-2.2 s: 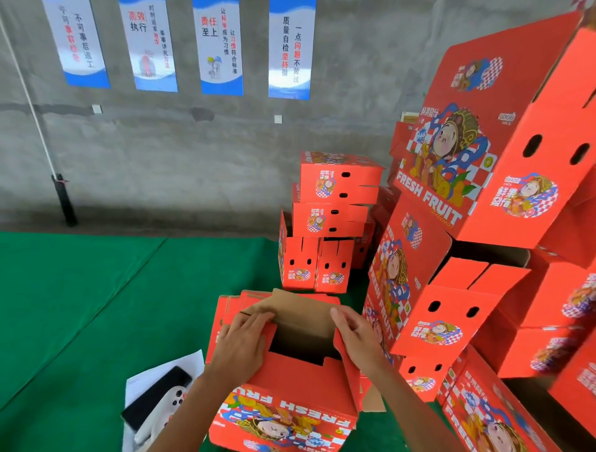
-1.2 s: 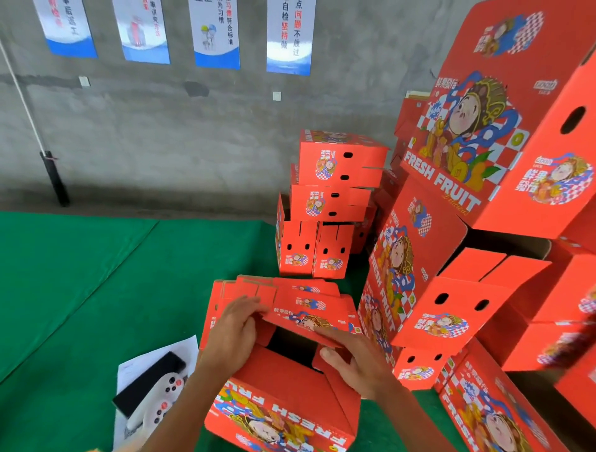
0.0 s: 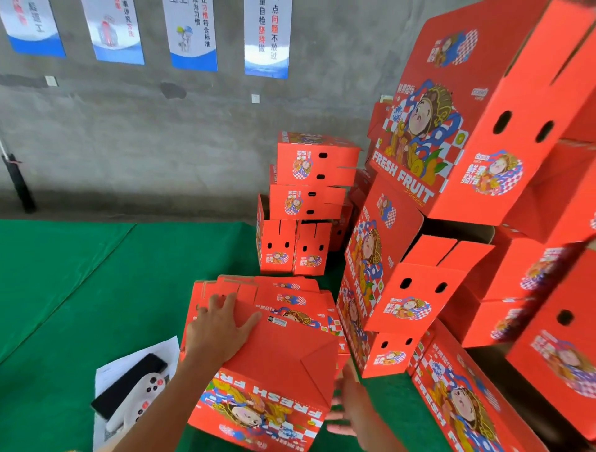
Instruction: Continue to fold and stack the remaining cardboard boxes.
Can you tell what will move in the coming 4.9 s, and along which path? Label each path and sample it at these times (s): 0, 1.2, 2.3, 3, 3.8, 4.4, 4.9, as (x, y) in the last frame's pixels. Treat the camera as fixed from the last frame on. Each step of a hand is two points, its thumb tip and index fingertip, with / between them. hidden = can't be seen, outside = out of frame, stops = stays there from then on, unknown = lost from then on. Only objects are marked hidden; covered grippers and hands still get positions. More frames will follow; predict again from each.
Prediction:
red fruit cardboard box: (268, 380) (149, 154) (315, 102) (299, 117) stops
red fruit cardboard box: (289, 300) (289, 300) (289, 300) (289, 300) (259, 324) (255, 317) (237, 288)
left hand: (260, 310)/(234, 292) (166, 155)/(158, 149) (292, 103)/(287, 91) (253, 269)/(248, 253) (240, 377)/(217, 347) (208, 335)/(212, 338) (169, 273)/(159, 263)
right hand: (344, 362)/(323, 389) (258, 191)/(275, 171) (319, 121)/(324, 110) (293, 282)/(296, 272) (266, 394)/(281, 358) (281, 381)/(294, 334) (290, 259)/(290, 244)

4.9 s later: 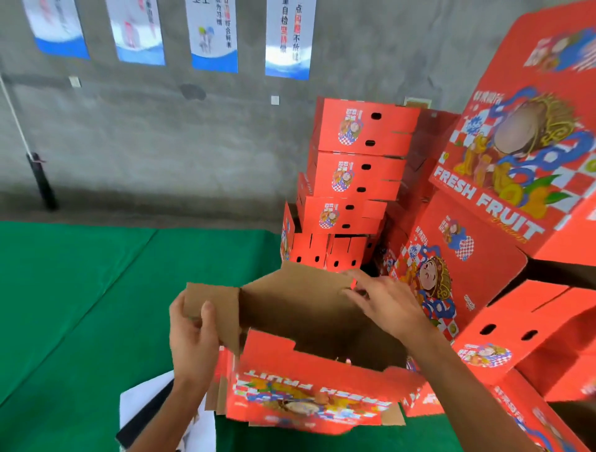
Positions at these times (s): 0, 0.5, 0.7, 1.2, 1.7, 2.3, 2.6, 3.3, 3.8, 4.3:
red fruit cardboard box: (312, 352) (297, 351) (296, 347) (295, 340) (290, 340) (290, 340) (287, 344) (270, 257) (318, 19) (375, 24)
left hand: (209, 305)/(197, 292) (206, 314)/(206, 293) (243, 319)/(198, 289) (238, 330)/(265, 280) (261, 306)/(262, 286) (283, 319)/(254, 284) (264, 292)/(244, 283) (225, 234)/(209, 243) (309, 88)/(277, 75) (357, 50)/(347, 25)
right hand: (343, 291)/(341, 272) (337, 296)/(342, 301) (332, 288)/(344, 306) (339, 306)/(335, 300) (332, 304)/(332, 285) (316, 317)/(338, 286) (349, 309)/(340, 334) (329, 213)/(325, 231) (328, 87)/(329, 45) (366, 58)/(368, 30)

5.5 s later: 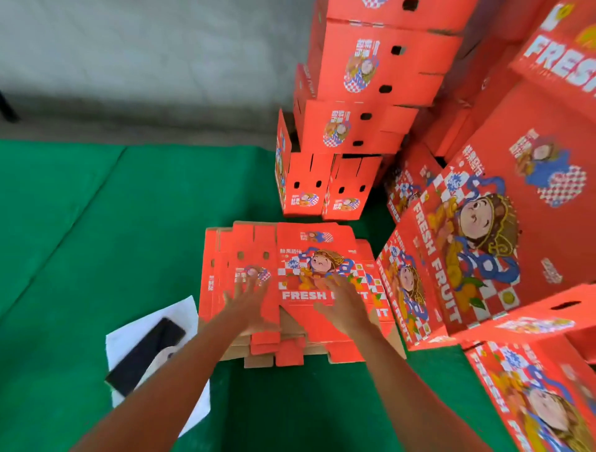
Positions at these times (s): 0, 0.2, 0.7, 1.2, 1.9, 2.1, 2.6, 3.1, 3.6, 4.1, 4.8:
red fruit cardboard box: (298, 284) (298, 284) (299, 284) (295, 298) (284, 264) (288, 266) (273, 285) (266, 281) (280, 282) (277, 290) (278, 303)
left hand: (280, 327)/(269, 275) (268, 353)/(262, 298) (276, 340)/(251, 307) (262, 337)/(255, 322) (171, 216)/(189, 231) (143, 207)/(161, 229) (144, 200)/(181, 199) (211, 235)/(180, 180) (215, 262)/(243, 252) (239, 233)/(241, 193) (277, 242)/(252, 196)
right hand: (314, 302)/(321, 276) (312, 339)/(323, 304) (326, 340)/(326, 320) (322, 345)/(324, 331) (347, 214)/(362, 213) (349, 182)/(359, 181) (349, 210)/(334, 202) (368, 181)/(354, 191) (314, 218)/(334, 177) (326, 252)/(333, 219) (308, 255)/(326, 241)

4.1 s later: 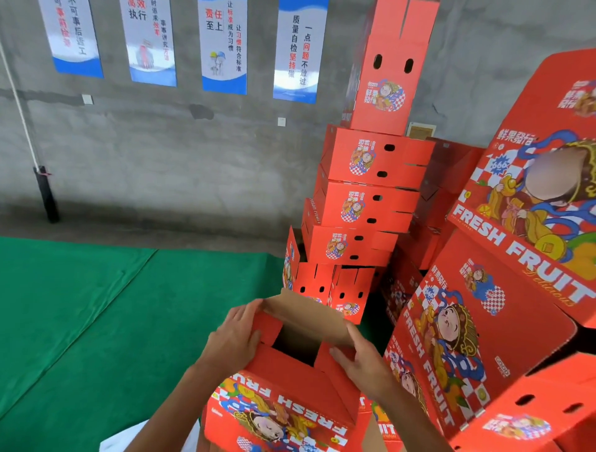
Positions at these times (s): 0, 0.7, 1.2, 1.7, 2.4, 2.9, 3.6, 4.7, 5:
red fruit cardboard box: (291, 377) (287, 389) (270, 388) (284, 318) outside outside outside hidden hidden
left hand: (258, 328)/(263, 295) (288, 338)/(270, 297) (255, 318)/(236, 299) (245, 283)/(218, 266) outside outside outside (278, 416)/(264, 379) outside/(260, 403)
right hand: (330, 348)/(335, 319) (314, 351)/(329, 340) (342, 366)/(326, 409) (355, 308)/(338, 325) outside outside outside (300, 418)/(305, 385) outside/(311, 409)

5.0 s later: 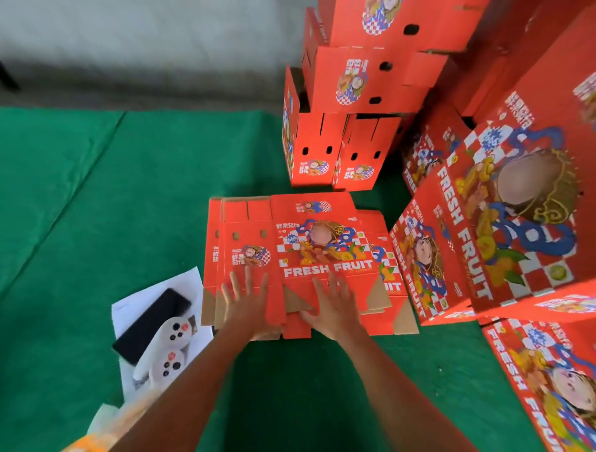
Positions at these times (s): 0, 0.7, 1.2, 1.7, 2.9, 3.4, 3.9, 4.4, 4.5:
red fruit cardboard box: (303, 259) (291, 216) (289, 233) (299, 253) (299, 258) (297, 267) (287, 260) (263, 249) (252, 219)
left hand: (287, 326)/(262, 270) (213, 222)/(223, 241) (152, 188)/(153, 202) (143, 159)/(188, 158) (270, 198)/(264, 144) (284, 204)/(275, 178) (262, 187)/(233, 166) (216, 175)/(188, 168) (182, 165)/(158, 166)
right hand: (299, 311)/(317, 274) (335, 234)/(344, 206) (337, 131)/(343, 125) (379, 175)/(364, 184) (339, 208)/(369, 137) (329, 218)/(336, 188) (390, 198)/(369, 235) (342, 202)/(337, 256) (323, 168)/(317, 218)

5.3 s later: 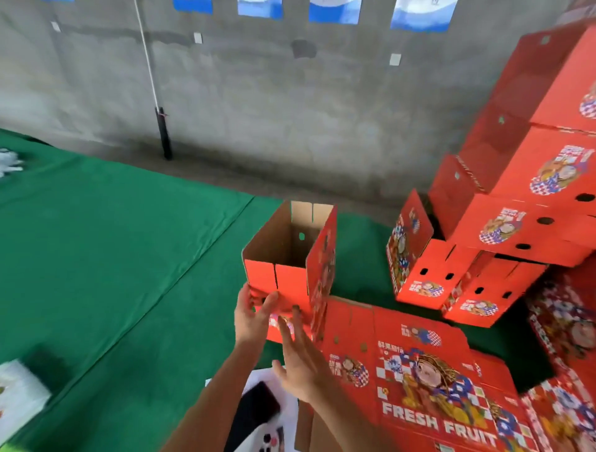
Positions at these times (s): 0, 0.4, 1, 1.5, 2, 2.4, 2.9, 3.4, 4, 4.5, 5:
red fruit cardboard box: (293, 266) (275, 250) (270, 260) stops
red fruit cardboard box: (410, 382) (410, 382) (410, 382) (410, 382) (405, 403) (425, 373) (425, 422) (434, 414) (432, 413) (439, 427) (439, 446)
left hand: (276, 298)/(268, 294) (266, 269)/(239, 259) (323, 348)/(324, 328) outside/(345, 389) outside/(351, 426) (357, 377)/(366, 387) (329, 349)/(309, 317) (379, 364)/(345, 306) (392, 342)/(381, 281) (432, 387)/(485, 371) (444, 369)/(446, 359)
right hand: (274, 356)/(279, 314) (257, 324)/(266, 280) (335, 350)/(342, 324) outside/(442, 438) outside (511, 442)/(516, 406) (549, 371)/(553, 385) (549, 346)/(533, 357) (570, 355)/(592, 381) (540, 397)/(547, 338) (551, 407)/(532, 398)

